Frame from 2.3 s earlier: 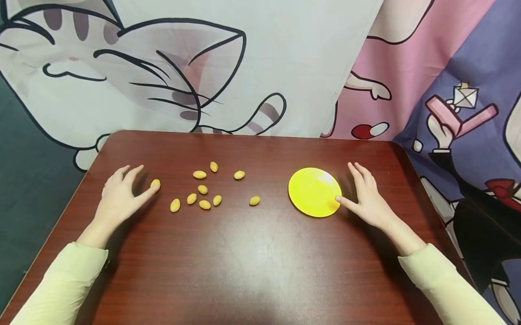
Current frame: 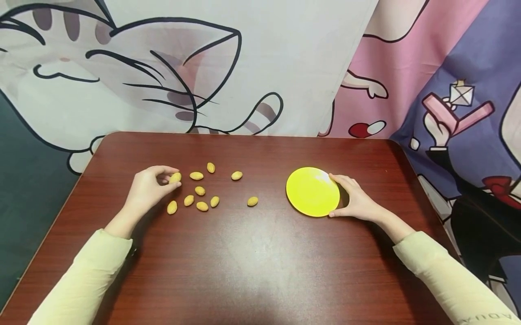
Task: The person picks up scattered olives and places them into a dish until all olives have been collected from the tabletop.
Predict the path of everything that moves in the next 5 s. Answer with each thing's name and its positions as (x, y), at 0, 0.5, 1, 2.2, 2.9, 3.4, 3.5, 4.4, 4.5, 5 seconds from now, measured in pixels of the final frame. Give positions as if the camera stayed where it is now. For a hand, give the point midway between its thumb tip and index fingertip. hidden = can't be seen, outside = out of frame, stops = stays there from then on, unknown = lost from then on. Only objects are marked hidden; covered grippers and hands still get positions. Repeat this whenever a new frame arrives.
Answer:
yellow olive: (175, 179) (214, 176) (249, 179) (312, 186) (312, 190) stops
left hand: (175, 178) (215, 177) (252, 180) (316, 187) (316, 190) (316, 189) (315, 188) (273, 187) (268, 189) (257, 198)

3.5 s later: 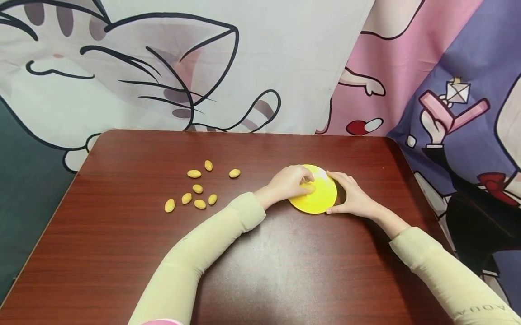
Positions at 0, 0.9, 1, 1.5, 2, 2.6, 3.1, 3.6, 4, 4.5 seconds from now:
yellow olive: (251, 199) (251, 199) (251, 199) (251, 199) (251, 198) (256, 197) (277, 189) (293, 183) (300, 184) (299, 186)
left hand: (313, 186) (271, 185) (266, 187) (255, 196) (251, 201) (256, 199) (279, 191) (296, 183) (302, 183) (300, 186)

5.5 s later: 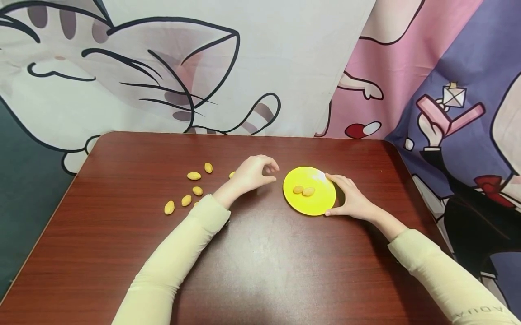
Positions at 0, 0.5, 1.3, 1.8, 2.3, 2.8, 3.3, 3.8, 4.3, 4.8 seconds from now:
yellow olive: (232, 175) (233, 175) (235, 175) (235, 176) (239, 174) (255, 171) (276, 173) (293, 180) (296, 181) (297, 184)
left hand: (276, 175) (249, 170) (234, 175) (233, 176) (238, 175) (255, 172) (277, 175) (295, 181) stops

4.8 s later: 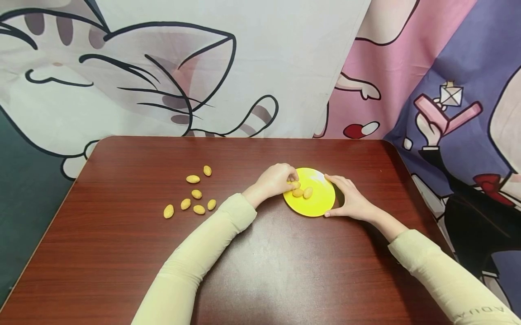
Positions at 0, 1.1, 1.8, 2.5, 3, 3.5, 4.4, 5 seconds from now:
yellow olive: (208, 171) (208, 171) (208, 171) (208, 171) (207, 172) (210, 172) (250, 168) (279, 172)
left hand: (297, 184) (260, 165) (220, 162) (206, 167) (206, 170) (209, 174) (251, 169) (281, 173)

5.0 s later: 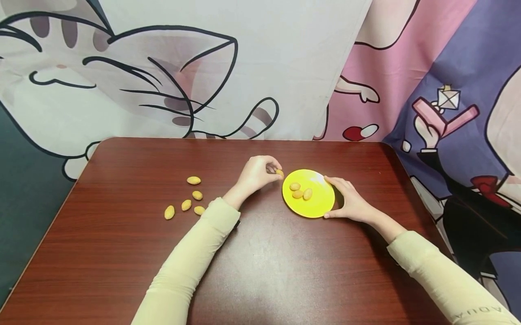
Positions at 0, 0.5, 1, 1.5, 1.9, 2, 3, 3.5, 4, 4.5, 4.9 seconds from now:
yellow olive: (279, 173) (295, 177) (302, 182) (303, 184) stops
left hand: (281, 174) (297, 178) (304, 182) (305, 186) (304, 186) (304, 184) (262, 166) (223, 163) (199, 170) (193, 177) (194, 179)

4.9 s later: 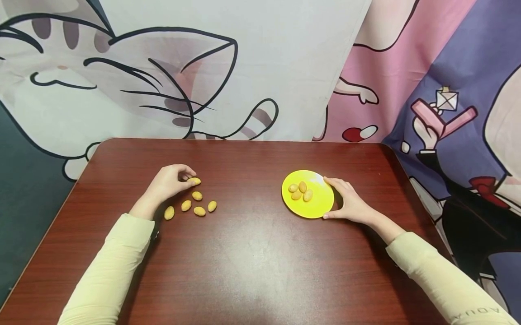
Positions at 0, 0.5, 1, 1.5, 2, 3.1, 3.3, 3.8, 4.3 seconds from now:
yellow olive: (195, 181) (195, 182) (211, 176) (244, 177) (273, 184) (300, 197) (300, 198) stops
left hand: (194, 180) (195, 182) (210, 176) (245, 178) (275, 185) (302, 198) stops

